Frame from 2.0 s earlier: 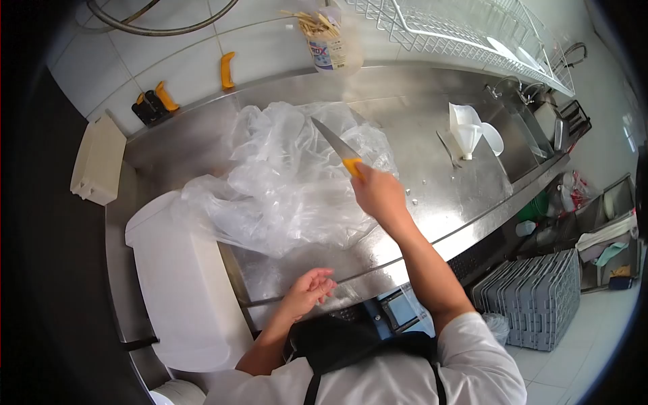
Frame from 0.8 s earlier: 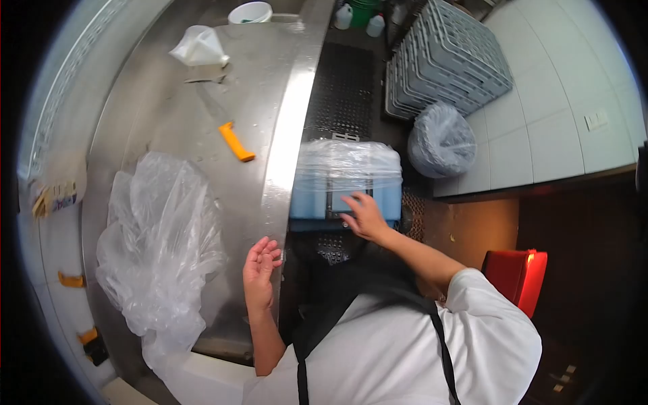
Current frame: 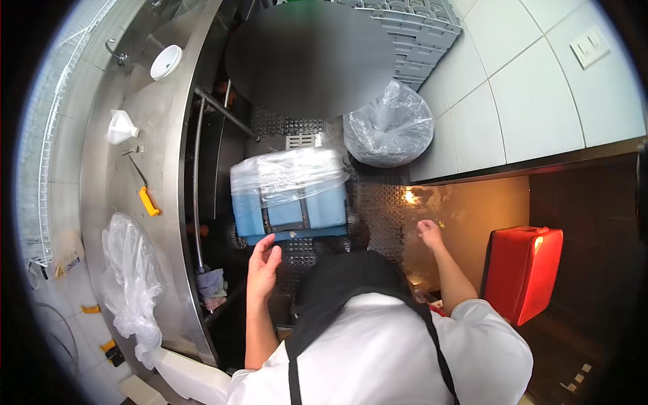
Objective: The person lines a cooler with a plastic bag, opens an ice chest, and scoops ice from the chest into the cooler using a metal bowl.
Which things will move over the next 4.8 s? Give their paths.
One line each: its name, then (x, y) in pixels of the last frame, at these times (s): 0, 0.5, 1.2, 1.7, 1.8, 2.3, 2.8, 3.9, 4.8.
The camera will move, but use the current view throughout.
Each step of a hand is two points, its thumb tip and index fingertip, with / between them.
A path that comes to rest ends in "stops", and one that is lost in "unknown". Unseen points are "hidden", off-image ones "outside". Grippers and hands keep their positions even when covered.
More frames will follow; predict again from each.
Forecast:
blue wheeled cooler: (291, 195) (291, 195) (293, 197) (285, 189) (283, 184) (276, 159) (274, 148) (280, 150) (283, 187)
left hand: (278, 248)/(275, 237) (278, 247)/(279, 244) (275, 230)/(285, 234) (274, 206)/(272, 219) (273, 199)/(270, 214) (263, 169)/(261, 178) (253, 153)/(258, 158) (252, 152)/(258, 156) (307, 197)/(301, 218)
right hand: (418, 223)/(418, 223) (398, 200)/(404, 200) (286, 158)/(295, 148) (289, 151)/(299, 145) (288, 146)/(298, 141) (283, 119)/(292, 114) (278, 108)/(288, 103) (279, 107)/(289, 103) (280, 155)/(289, 142)

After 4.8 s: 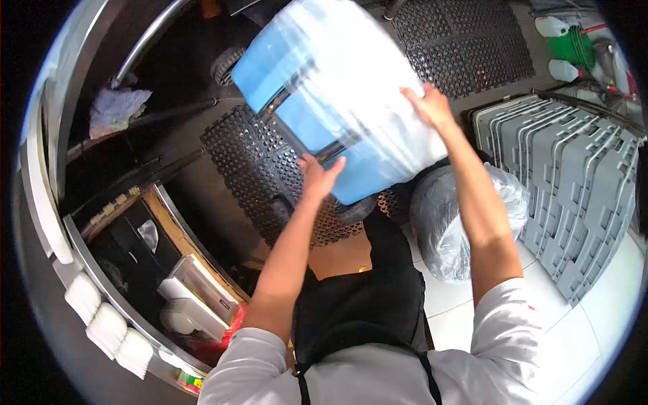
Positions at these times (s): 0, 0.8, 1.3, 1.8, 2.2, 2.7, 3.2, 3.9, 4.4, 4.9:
blue wheeled cooler: (339, 101) (215, 219) (207, 233) (186, 274) (246, 343) stops
roll of plastic bags: hidden (175, 361) (175, 361) (175, 361) (175, 361) (175, 361) (178, 367) outside outside outside
left hand: (342, 159)/(304, 154) (235, 242)/(215, 248) (260, 277)/(235, 271) (246, 320)/(237, 309) (250, 344)/(244, 336) (188, 384)/(190, 383) (181, 372)/(177, 361) outside outside outside
right hand: (401, 91)/(424, 94) (302, 223)/(321, 198) (299, 242)/(312, 226) (271, 268)/(284, 250) (229, 234)/(237, 215) (336, 169)/(339, 156) (226, 316)/(230, 298) outside unknown

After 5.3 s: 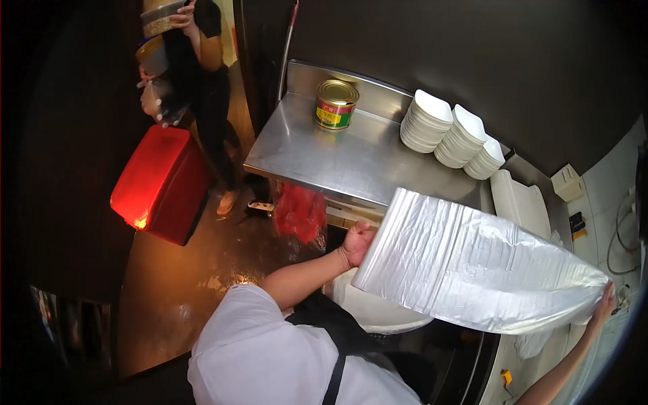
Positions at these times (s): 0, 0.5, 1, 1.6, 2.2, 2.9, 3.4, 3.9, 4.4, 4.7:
roll of plastic bags: (381, 238) (363, 242) (370, 238) (450, 272) (385, 138) stops
large clear plastic liner bag: (484, 269) (484, 289) (469, 325) (487, 375) outside (422, 333) (426, 321) (453, 299) (431, 302) (456, 299)
left hand: (369, 224)/(395, 233) (358, 224)/(381, 233) (381, 218)/(393, 231) (453, 268)/(454, 257) (392, 126)/(383, 132) (435, 308)/(433, 308) (381, 289)/(383, 280) (442, 268)/(438, 274) (440, 263)/(435, 271) (412, 216)/(416, 229)
right hand: (611, 283)/(610, 282) (616, 309)/(616, 314) unknown

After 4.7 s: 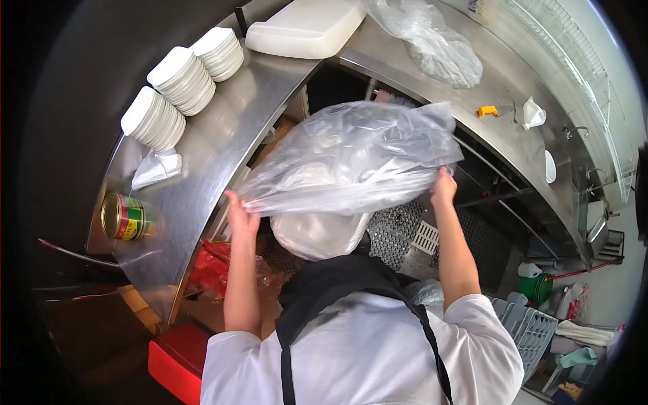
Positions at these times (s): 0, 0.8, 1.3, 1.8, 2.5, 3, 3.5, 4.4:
large clear plastic liner bag: (349, 159) (383, 203) (436, 227) (429, 217) (551, 231) (423, 272) (499, 229) (300, 208)
left hand: (228, 187)/(246, 183) (341, 188)/(350, 183) (327, 90)/(341, 100) (340, 149)/(345, 115) (477, 57)/(478, 40) (379, 185)/(384, 184) (351, 217)/(364, 211) (264, 240)/(255, 214)
right hand: (439, 166)/(435, 170) (481, 216)/(460, 222) (532, 272)/(565, 247) (487, 220)/(488, 219) (607, 312)/(614, 310) (477, 327)/(479, 321) (476, 332)/(480, 325) (364, 233)/(369, 217)

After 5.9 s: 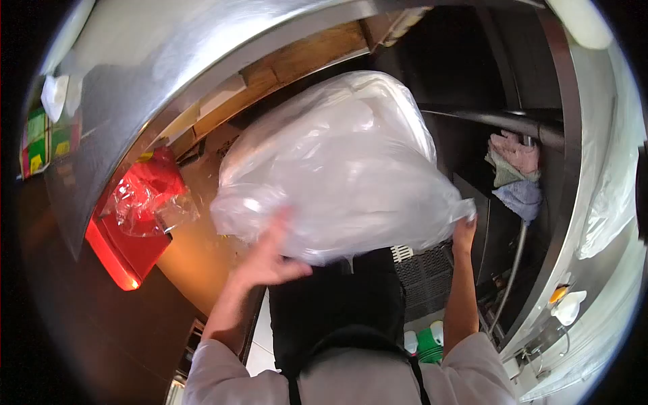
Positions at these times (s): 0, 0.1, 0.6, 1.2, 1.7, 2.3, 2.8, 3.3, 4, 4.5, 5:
large clear plastic liner bag: (339, 187) (330, 192) (316, 177) (311, 185) (321, 182) (325, 161) (330, 165) (329, 195) stops
left hand: (291, 261)/(284, 217) (284, 256)/(253, 215) (337, 287)/(346, 275) (234, 230)/(223, 218) (237, 216)/(232, 203) (211, 172)/(214, 174) (274, 267)/(268, 255) (274, 261)/(268, 248) (286, 271)/(283, 265) (407, 293)/(402, 286) (461, 353)/(466, 344)
right hand: (459, 215)/(466, 209) (450, 234)/(468, 222) (388, 201)/(401, 168) (442, 199)/(466, 158) (419, 117)/(421, 119) (414, 86)/(419, 85) (414, 203)/(418, 200) (434, 267)/(450, 259) (390, 348)/(397, 347) (424, 370)/(422, 365) (411, 385)/(409, 380)

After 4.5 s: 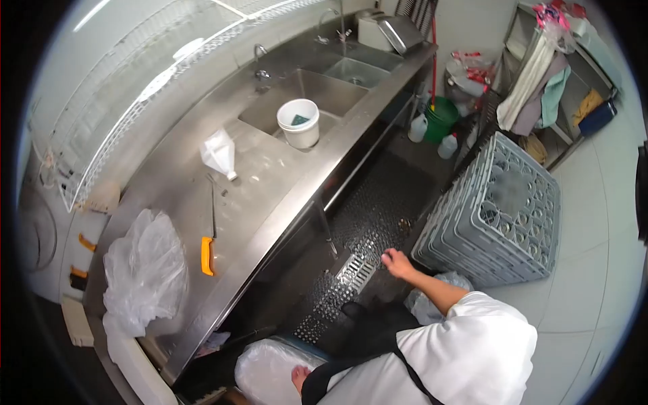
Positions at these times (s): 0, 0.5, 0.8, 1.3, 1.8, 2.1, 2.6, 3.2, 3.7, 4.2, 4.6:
perforated metal bowl: hidden hidden hidden hidden outside (366, 12) (361, 13) (396, 25) (286, 61) (214, 304) outside
left hand: (295, 361)/(297, 361) (314, 277)/(310, 272) (365, 197)/(362, 194) (404, 105)/(401, 103) (376, 62)/(372, 61) (372, 74)/(366, 76) (391, 68)/(385, 71) (388, 115)/(376, 121) (367, 182)/(351, 192) (400, 315)/(399, 329) (414, 394)/(415, 400)
right hand: (383, 257)/(386, 251) (411, 254)/(413, 252) (421, 194)/(422, 192) (439, 85)/(438, 86) (398, 13)/(395, 14) (376, 7)/(374, 9) (371, 11)/(374, 11) (407, 7)/(403, 6) (335, 41)/(333, 28) (218, 250)/(201, 254) outside

